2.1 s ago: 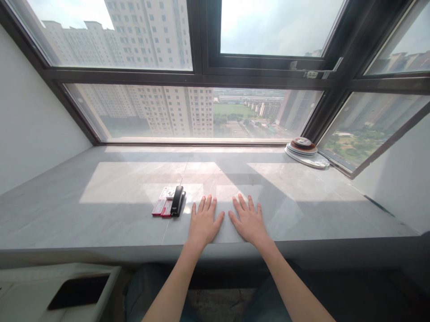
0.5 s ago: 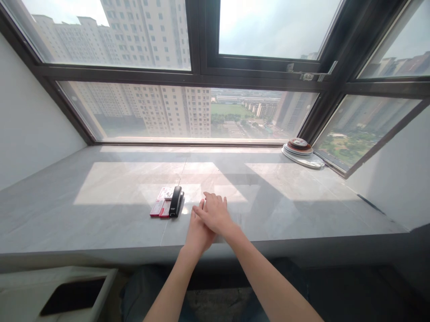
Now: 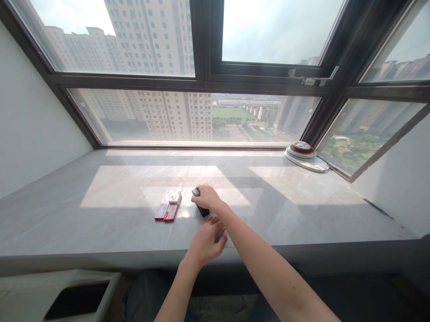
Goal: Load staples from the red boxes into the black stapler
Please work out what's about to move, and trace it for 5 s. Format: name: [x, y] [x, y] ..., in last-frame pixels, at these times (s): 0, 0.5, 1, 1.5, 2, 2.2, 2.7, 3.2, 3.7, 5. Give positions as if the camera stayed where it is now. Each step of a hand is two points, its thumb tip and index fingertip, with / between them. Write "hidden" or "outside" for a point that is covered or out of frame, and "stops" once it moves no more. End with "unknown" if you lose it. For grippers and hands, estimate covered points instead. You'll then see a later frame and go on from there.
black stapler: [201, 203] [218, 201] [227, 198] [233, 198] [233, 198] [233, 198] [233, 198] [233, 198] [233, 198] [233, 204]
red staple box: [171, 213] [171, 213] [171, 213] [171, 213] [210, 217] [225, 216] [230, 215] [220, 216] [230, 215] [227, 221]
left hand: [225, 232]/[230, 228] [221, 221]/[221, 209] [218, 215]/[218, 202] [201, 218]/[199, 202] [207, 222]/[210, 214] [222, 221]/[224, 209] [219, 221]/[219, 207] [218, 221]/[219, 207] [218, 217]/[218, 208] [218, 213]/[217, 206]
right hand: [194, 199]/[197, 194] [216, 202]/[217, 199] [241, 182]/[237, 182] [267, 197]/[260, 196] [243, 213]/[241, 215] [234, 213]/[235, 221] [240, 210]/[241, 211] [225, 214]/[223, 215] [243, 213]/[240, 210] [220, 206]/[218, 207]

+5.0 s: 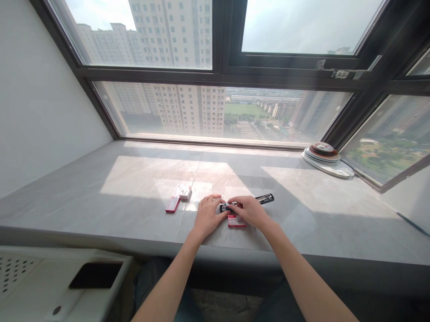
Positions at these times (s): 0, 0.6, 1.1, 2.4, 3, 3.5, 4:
black stapler: [245, 204] [244, 205] [240, 206] [255, 210] [248, 214] stops
red staple box: [236, 221] [236, 221] [236, 221] [222, 215] [249, 228] stops
red staple box: [173, 205] [173, 205] [173, 205] [173, 205] [173, 205] [191, 215] [242, 218]
left hand: [228, 212]/[227, 205] [228, 212]/[227, 205] [228, 212]/[228, 205] [219, 223]/[225, 205] [226, 214]/[225, 211] [197, 219]/[191, 207] [245, 230]/[245, 212]
right hand: [230, 205]/[229, 205] [246, 210]/[244, 209] [254, 197]/[251, 193] [258, 207]/[255, 201] [255, 209]/[256, 201] [250, 212]/[253, 203] [251, 212]/[251, 204]

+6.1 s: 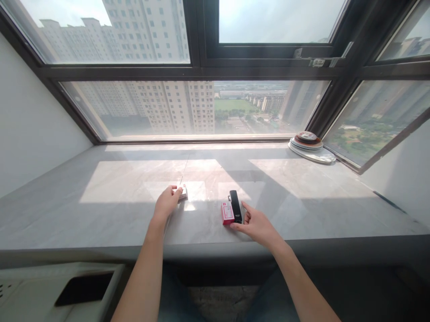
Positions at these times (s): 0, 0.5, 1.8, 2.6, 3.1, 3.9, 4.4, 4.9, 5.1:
black stapler: [236, 207] [236, 206] [292, 194] stops
small white box: [182, 192] [225, 196] [278, 186] stops
left hand: [183, 188]/[181, 189] [223, 193]/[224, 198] [233, 204]/[232, 192] [217, 211]/[216, 196] unknown
right hand: [233, 225]/[241, 201] [233, 225]/[232, 210] [254, 206]/[253, 198] [234, 211]/[235, 196] unknown

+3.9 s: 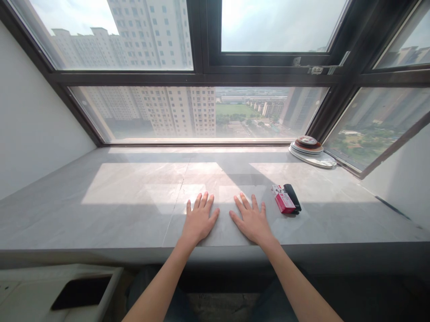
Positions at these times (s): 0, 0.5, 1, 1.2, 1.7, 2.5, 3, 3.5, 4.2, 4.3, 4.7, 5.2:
black stapler: [292, 198] [292, 198] [292, 198] [292, 198] [292, 198] [292, 198] [282, 198] [218, 200] [240, 206] stops
red staple box: [288, 212] [288, 212] [288, 212] [288, 212] [288, 212] [288, 212] [277, 212] [246, 210] [205, 208] [205, 208] [205, 208] [211, 213]
red staple box: [288, 208] [288, 208] [288, 208] [288, 208] [288, 208] [288, 208] [277, 208] [237, 205] [183, 201] stops
red staple box: [285, 202] [285, 202] [285, 202] [285, 202] [285, 202] [285, 202] [274, 201] [208, 202] [179, 200] [177, 202] [178, 214] [174, 217]
small white box: [278, 190] [278, 190] [278, 190] [278, 190] [278, 190] [278, 190] [268, 189] [206, 192] stops

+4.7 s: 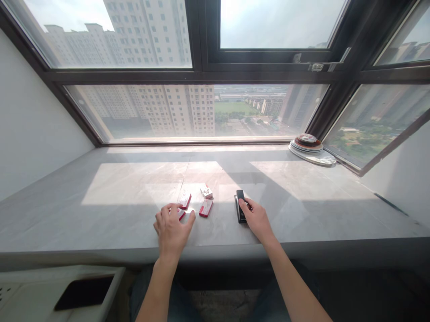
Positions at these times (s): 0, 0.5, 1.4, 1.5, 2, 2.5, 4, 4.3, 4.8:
black stapler: [241, 206] [240, 206] [222, 206] [225, 208] [235, 206] stops
red staple box: [206, 207] [212, 213] [221, 226] [221, 226] [221, 226] [228, 222] [222, 223] [228, 221] [228, 221]
left hand: [190, 212]/[183, 206] [220, 211]/[214, 205] [220, 234]/[218, 213] [220, 234]/[218, 213] [215, 233]/[216, 224] [215, 231]/[215, 224] [215, 231]/[213, 222] [210, 220]/[208, 229] [218, 220]/[219, 213]
right hand: [242, 201]/[240, 202] [240, 212]/[243, 204] [222, 196]/[222, 196] [236, 192]/[233, 191] [250, 207]/[250, 214] [237, 217]/[242, 225] [226, 221]/[226, 224] [243, 216]/[246, 224] [256, 208]/[256, 204]

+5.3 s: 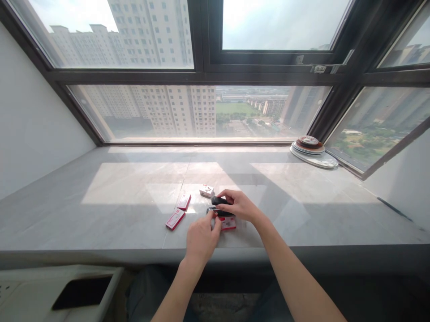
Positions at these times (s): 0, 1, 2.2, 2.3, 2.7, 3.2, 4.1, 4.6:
black stapler: [222, 207] [235, 208] [229, 197] [224, 192] [217, 205] [195, 210] [175, 207] [175, 207]
red staple box: [175, 219] [177, 216] hidden hidden hidden hidden hidden [155, 214]
small white box: [207, 191] [207, 191] [207, 191] [207, 191] [205, 196] [188, 201] [167, 198] [168, 197]
left hand: [218, 219]/[217, 219] [188, 216]/[183, 213] [209, 208]/[201, 193] [209, 207]/[201, 192] [207, 205]/[206, 192] [187, 209]/[192, 199] [164, 207]/[171, 198] unknown
right hand: [220, 206]/[220, 200] [235, 208]/[235, 203] [225, 191]/[228, 189] [221, 186]/[224, 185] [214, 200]/[216, 196] [194, 208]/[192, 209] [207, 204]/[208, 195] [237, 214]/[238, 199]

